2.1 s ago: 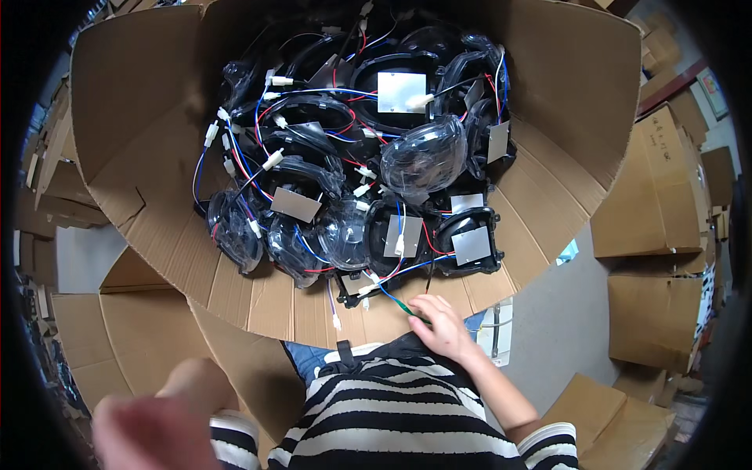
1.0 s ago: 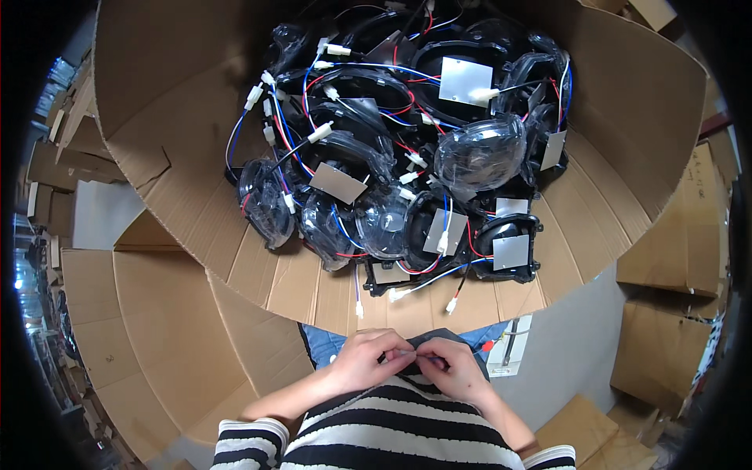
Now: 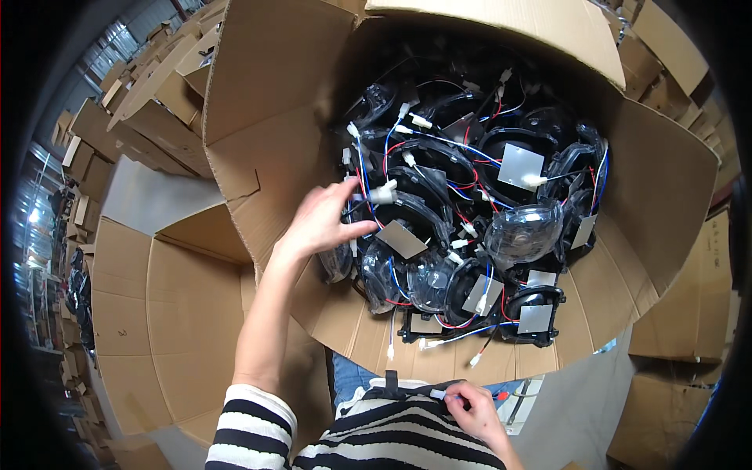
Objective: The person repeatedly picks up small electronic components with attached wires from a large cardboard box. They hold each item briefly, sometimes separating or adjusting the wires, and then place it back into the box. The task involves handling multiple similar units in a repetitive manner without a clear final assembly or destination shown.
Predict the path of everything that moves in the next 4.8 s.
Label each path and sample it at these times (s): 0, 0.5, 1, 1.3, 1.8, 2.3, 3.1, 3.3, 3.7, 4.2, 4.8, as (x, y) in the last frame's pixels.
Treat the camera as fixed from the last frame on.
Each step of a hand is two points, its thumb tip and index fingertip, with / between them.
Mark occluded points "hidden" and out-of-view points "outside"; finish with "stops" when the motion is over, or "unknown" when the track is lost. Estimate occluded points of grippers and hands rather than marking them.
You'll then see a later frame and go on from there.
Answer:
test lead with white plug: (441, 395) (466, 404) (478, 432) (469, 416) (471, 391) (480, 422) (464, 411) (463, 403) (470, 392) (473, 404) (455, 398)
black lamp with clear lens and wires: (336, 258) (338, 261) (413, 347) (425, 350) (428, 342) (422, 336) (423, 336) (418, 336) (415, 339) (192, 299) hidden
left hand: (367, 229)/(359, 178) (352, 237)/(360, 230) (429, 393)/(434, 394) (429, 399)/(423, 406) (434, 384)/(430, 393) (420, 389)/(433, 386) (412, 384)/(416, 379) (415, 379)/(422, 376) (403, 376)/(410, 373) (126, 289)/(121, 281) (322, 291)/(326, 280)
right hand: (448, 399)/(450, 397) (474, 409)/(477, 406) (484, 430)/(487, 424) (478, 416)/(480, 412) (475, 397)/(480, 395) (489, 422)/(495, 417) (472, 411)/(473, 411) (468, 406)/(471, 407) (480, 396)/(480, 396) (481, 406)/(482, 405) (460, 403)/(462, 402)

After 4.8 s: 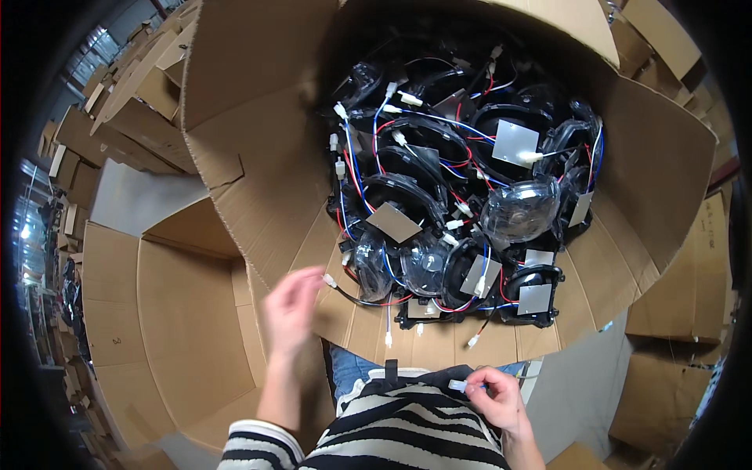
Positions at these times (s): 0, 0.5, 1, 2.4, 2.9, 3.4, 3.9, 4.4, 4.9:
test lead with white plug: (459, 385) (458, 396) (454, 405) (478, 384) (501, 396) (490, 423) (480, 416) (487, 389) (607, 348)
black lamp with clear lens and wires: (401, 210) (417, 255) (411, 327) (433, 324) (435, 321) (432, 325) (432, 325) (433, 324) (169, 309)
left hand: (313, 280)/(316, 269) (401, 264)/(402, 267) (435, 355)/(452, 331) (436, 376)/(423, 383) (431, 368)/(437, 373) (421, 374)/(428, 378) (421, 380)/(413, 387) (414, 366)/(413, 373) (80, 326)/(85, 316)
right hand: (465, 390)/(467, 389) (465, 398)/(468, 396) (463, 407)/(466, 403) (489, 392)/(496, 387) (510, 399)/(511, 399) (498, 423)/(503, 416) (494, 415)/(505, 411) (502, 397)/(505, 395) (607, 353)/(599, 348)

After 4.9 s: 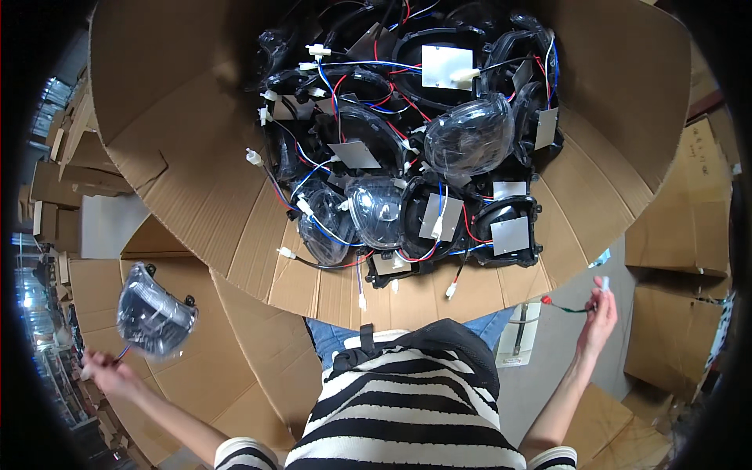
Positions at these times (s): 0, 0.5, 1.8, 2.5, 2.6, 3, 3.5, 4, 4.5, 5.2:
test lead with white plug: (604, 286) (571, 253) (581, 237) (580, 246) (581, 249) (576, 299) (448, 359) (442, 362) (429, 392) (540, 408)
black lamp with clear lens and wires: (392, 264) (392, 264) (392, 264) (392, 264) (400, 261) (407, 295) (415, 306) (401, 291) (423, 320) (529, 346)
left hand: (85, 356)/(87, 345) (206, 279)/(203, 269) (211, 215)/(222, 203) (410, 280)/(409, 264) (420, 271)/(417, 258) (408, 286)/(401, 280) (401, 316)/(405, 302) (400, 323)/(394, 315) (434, 372)/(433, 368) (435, 306)/(434, 313)
right hand: (605, 292)/(595, 287) (574, 258)/(573, 261) (584, 242)/(582, 242) (582, 254)/(582, 255) (582, 255)/(582, 256) (578, 307)/(570, 305) (457, 365)/(456, 365) (451, 366)/(452, 365) (437, 397)/(429, 393) (553, 398)/(541, 401)

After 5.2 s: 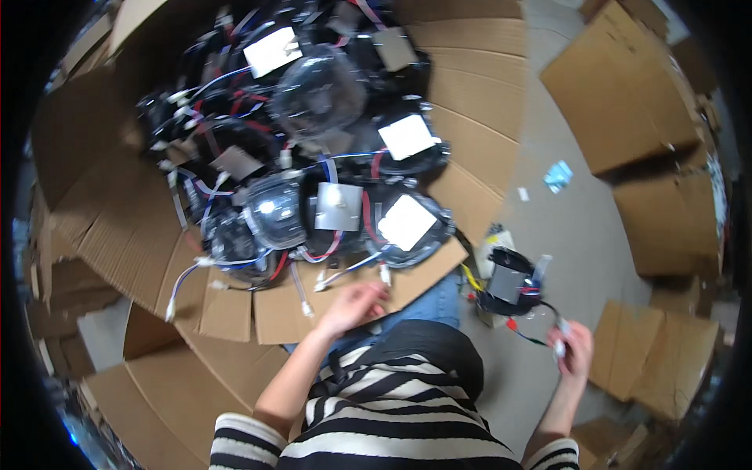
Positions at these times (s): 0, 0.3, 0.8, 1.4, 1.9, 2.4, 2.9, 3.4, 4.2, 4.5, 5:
test lead with white plug: (559, 348) (548, 316) (496, 354) (400, 380) (586, 313) (494, 348) (377, 371) (381, 372) (350, 287) (350, 322) hidden
black lamp with clear lens and wires: (509, 283) (507, 293) (508, 310) stops
black lamp with clear lens and wires: (409, 224) (409, 224) (389, 275) (314, 296) (311, 296) (315, 293) (309, 299) (309, 297) (311, 303) (312, 292) (326, 285)
left hand: (374, 282)/(381, 291) (345, 252)/(353, 255) (312, 286)/(328, 269) (342, 358)/(350, 353) (327, 356)/(333, 346) (339, 345)/(345, 336) (342, 370)/(347, 355) (338, 370)/(347, 350) (356, 390)/(368, 371) (331, 346)/(331, 326) (400, 294)/(389, 250)
right hand: (570, 329)/(558, 339) (552, 307)/(545, 312) (499, 343)/(489, 347) (411, 383)/(411, 383) (593, 324)/(581, 332) unknown

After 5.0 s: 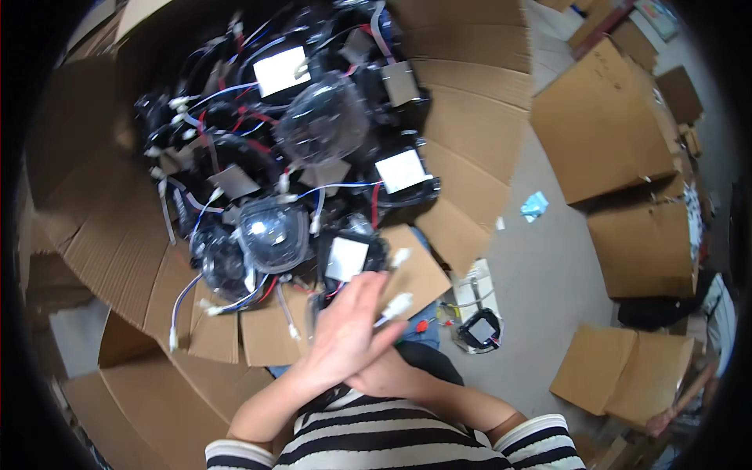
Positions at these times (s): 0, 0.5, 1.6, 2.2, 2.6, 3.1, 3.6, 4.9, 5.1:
test lead with white plug: hidden hidden (409, 384) (431, 372) (453, 357) (418, 359) (406, 364) (375, 362) (372, 362)
black lamp with clear lens and wires: (322, 315) hidden (307, 322) (297, 331) (291, 338) (179, 405) hidden hidden hidden
black lamp with clear lens and wires: (349, 258) (349, 258) (349, 258) (349, 258) (349, 258) (349, 258) (349, 258) (344, 309) (354, 316)
left hand: (396, 325)/(386, 286) (372, 323)/(382, 318) (353, 381)/(349, 385) (386, 386)/(383, 387) (378, 386)/(379, 380) unknown
right hand: (336, 369)/(327, 350) (339, 370)/(344, 363) (423, 380)/(419, 374) (441, 374)/(439, 371) (457, 357)/(458, 355) (426, 360)/(426, 358) (415, 363)/(415, 362) (386, 362)/(387, 360) (382, 362)/(386, 359)

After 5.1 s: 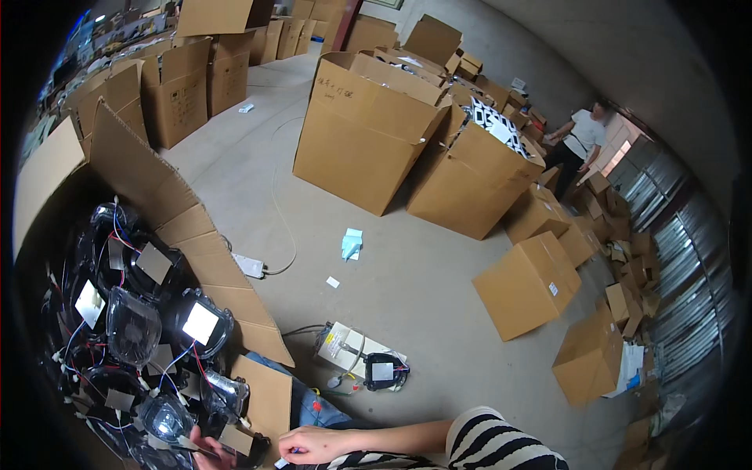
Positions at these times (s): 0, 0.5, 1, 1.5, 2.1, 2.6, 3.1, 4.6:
test lead with white plug: (282, 463) (275, 468) (287, 451) (283, 465) (288, 453) (282, 451) (276, 461) (314, 467)
black lamp with clear lens and wires: (239, 441) (234, 446) (226, 459) (228, 453) (219, 450) (221, 449) (223, 449) hidden
left hand: (196, 449)/(203, 430) (239, 464)/(244, 458) outside outside (251, 469)/(249, 455) outside outside outside
right hand: (288, 459)/(292, 455) (282, 459)/(284, 456) (292, 449)/(289, 447) (291, 458)/(288, 456) (293, 446)/(289, 445) (286, 443)/(280, 441) (283, 454)/(280, 451) (383, 465)/outside

